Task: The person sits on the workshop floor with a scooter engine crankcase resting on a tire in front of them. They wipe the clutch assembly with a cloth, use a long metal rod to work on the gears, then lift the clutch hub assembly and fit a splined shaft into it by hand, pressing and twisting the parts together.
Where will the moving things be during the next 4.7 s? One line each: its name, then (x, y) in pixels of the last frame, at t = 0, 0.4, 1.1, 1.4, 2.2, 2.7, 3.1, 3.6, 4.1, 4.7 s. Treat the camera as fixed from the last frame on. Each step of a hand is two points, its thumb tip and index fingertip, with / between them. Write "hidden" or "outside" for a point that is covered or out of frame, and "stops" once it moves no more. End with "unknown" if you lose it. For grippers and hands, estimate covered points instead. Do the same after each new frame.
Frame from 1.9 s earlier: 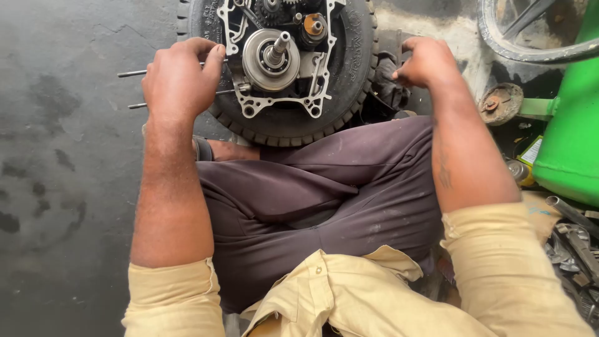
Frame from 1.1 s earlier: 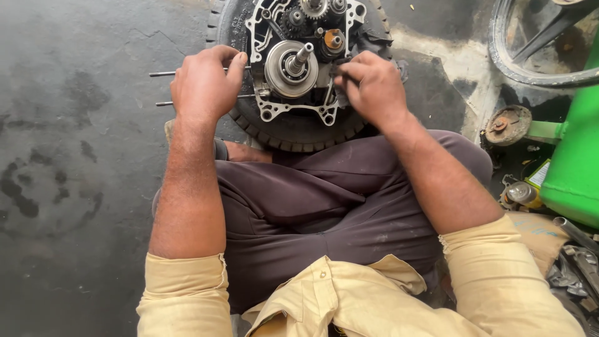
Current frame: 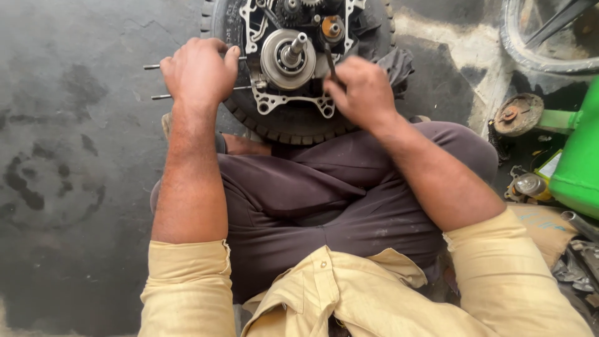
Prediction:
dark grey cloth rag: (393, 69) (394, 69) (389, 65) (391, 67) (388, 69) (357, 82) (380, 68) (350, 100) (385, 68) (369, 74)
thin flat metal scraper blade: (330, 65) (337, 77) (329, 73) (321, 74) (319, 79) (357, 60) (315, 87) (336, 64) (321, 83) (366, 48)
right hand: (325, 90)/(330, 86) (330, 101)/(333, 97) (331, 95)/(331, 90) (325, 100)/(331, 95) (328, 88)/(329, 87) (350, 70)/(357, 67) (334, 94)/(329, 88) (337, 81)/(334, 77) (333, 105)/(330, 98) (375, 58)/(371, 54)

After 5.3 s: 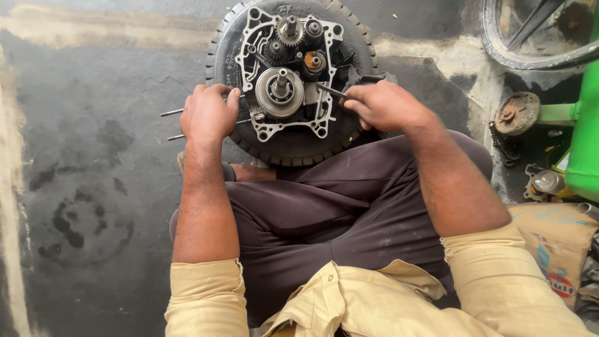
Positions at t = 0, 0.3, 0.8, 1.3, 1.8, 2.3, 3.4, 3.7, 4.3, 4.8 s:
dark grey cloth rag: (363, 82) (354, 95) (354, 92) (330, 71) (332, 61) (337, 54) (330, 69) (329, 74) (370, 72) (325, 85)
thin flat metal scraper blade: (333, 92) (355, 62) hidden hidden hidden (353, 28) hidden hidden (301, 87) (322, 52)
right hand: (347, 105)/(348, 105) (357, 66)/(348, 67) (347, 93)/(356, 71) (323, 68)/(329, 52) (335, 50)/(341, 43) (341, 42)/(344, 38) (327, 56)/(330, 53) (325, 65)/(330, 61) (309, 79)/(304, 73) (322, 72)/(325, 68)

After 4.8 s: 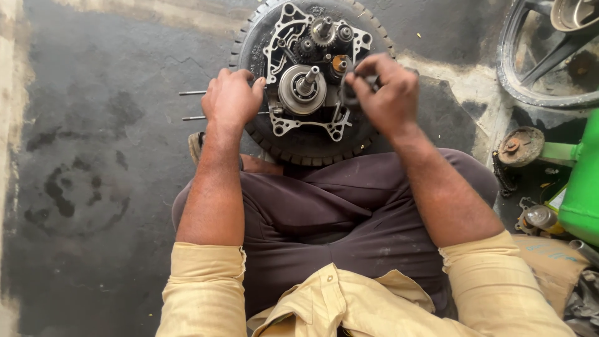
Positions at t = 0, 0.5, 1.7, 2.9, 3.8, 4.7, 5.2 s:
dark grey cloth rag: (354, 88) (403, 82) (363, 73) (422, 66) (331, 122) (330, 102) (319, 116)
thin flat metal scraper blade: (356, 55) (326, 77) hidden (476, 18) (355, 98) (345, 108) (339, 121)
left hand: (263, 81)/(249, 77) (263, 82)/(249, 79) (262, 80)/(248, 77) (263, 81)/(249, 77) (337, 123)/(338, 118) (329, 111)/(330, 97) (320, 112)/(318, 103)
right hand: (353, 74)/(356, 71) (334, 72)/(335, 67) (366, 72)/(369, 68) (460, 42)/(462, 48) (347, 106)/(336, 114) (354, 121)/(339, 114) (359, 135)/(352, 139)

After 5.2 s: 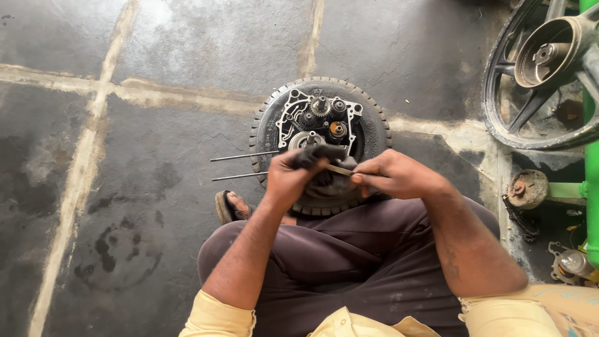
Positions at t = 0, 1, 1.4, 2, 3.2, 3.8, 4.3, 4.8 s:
dark grey cloth rag: (323, 167) (333, 166) (330, 169) (319, 161) (341, 181) (326, 172) (454, 158) (433, 153)
thin flat metal scraper blade: (340, 170) hidden hidden hidden hidden hidden (461, 126) hidden
left hand: (323, 163)/(321, 157) (333, 169)/(336, 164) (323, 163)/(332, 167) (315, 156)/(319, 165) (341, 183)/(340, 176) (341, 184)/(336, 166) (279, 128)/(278, 125) (275, 132)/(286, 110)
right hand: (357, 180)/(352, 184) (341, 159)/(343, 152) (339, 160)/(339, 155) (329, 184)/(332, 180) (346, 162)/(346, 156) (334, 196)/(324, 161) (485, 109)/(505, 104) (391, 131)/(400, 119)

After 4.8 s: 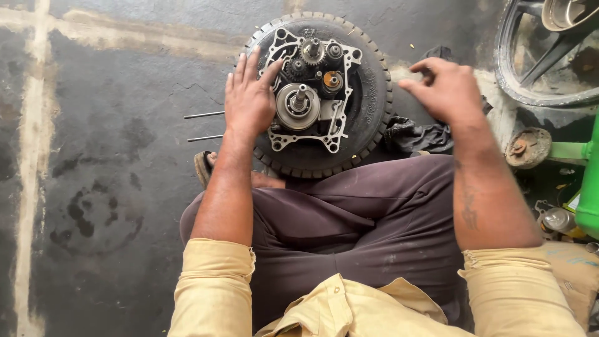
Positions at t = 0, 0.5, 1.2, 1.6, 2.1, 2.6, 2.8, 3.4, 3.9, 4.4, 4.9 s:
engine crankcase half with gears and long studs: (306, 89) (306, 89) (310, 98) (310, 101) (309, 96) (309, 83) (310, 82) (314, 80) (320, 79) (326, 86) (320, 84)
thin flat metal scraper blade: hidden hidden hidden hidden hidden hidden hidden hidden (407, 75) (406, 101) (406, 101)
left hand: (265, 88)/(278, 60) (251, 90)/(238, 76) (236, 104)/(223, 115) (255, 128)/(237, 135) (261, 114)/(244, 123) (263, 116)/(247, 127) (263, 118)/(249, 129) (277, 127)/(267, 136) (292, 139)/(288, 143) (302, 141)/(289, 144) (270, 59)/(257, 59)
right hand: (401, 84)/(413, 70) (361, 108)/(370, 103) (333, 151)/(349, 134) (344, 145)/(355, 124) (343, 144)/(355, 123) (346, 132)/(358, 109) (349, 127)/(360, 105) (360, 116)/(372, 95) (392, 88)/(411, 74) (360, 119)/(371, 127) (297, 178)/(297, 172)

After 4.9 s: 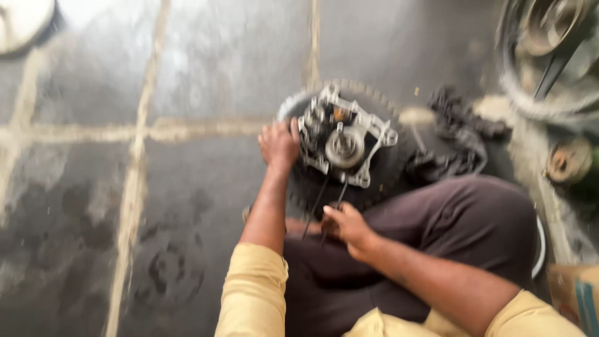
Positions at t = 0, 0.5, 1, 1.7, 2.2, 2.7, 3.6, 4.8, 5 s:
engine crankcase half with gears and long studs: (337, 134) (338, 138) (345, 135) (329, 132) (325, 133) (328, 137) (334, 140) (329, 146) (330, 146)
left hand: (296, 121)/(288, 123) (308, 117)/(305, 122) (304, 124)/(303, 123) (296, 143)/(292, 145) (302, 156)/(295, 162) (303, 162)/(297, 164) (281, 157)/(279, 142) (293, 174)/(289, 152) (293, 177)/(290, 146)
right hand: (326, 211)/(327, 208) (328, 195)/(331, 203) (327, 199)/(336, 202) (371, 178)/(380, 177) (391, 150)/(390, 148) (392, 157)/(391, 151) (394, 175)/(405, 152) (396, 169)/(398, 150) (397, 169)/(400, 150)

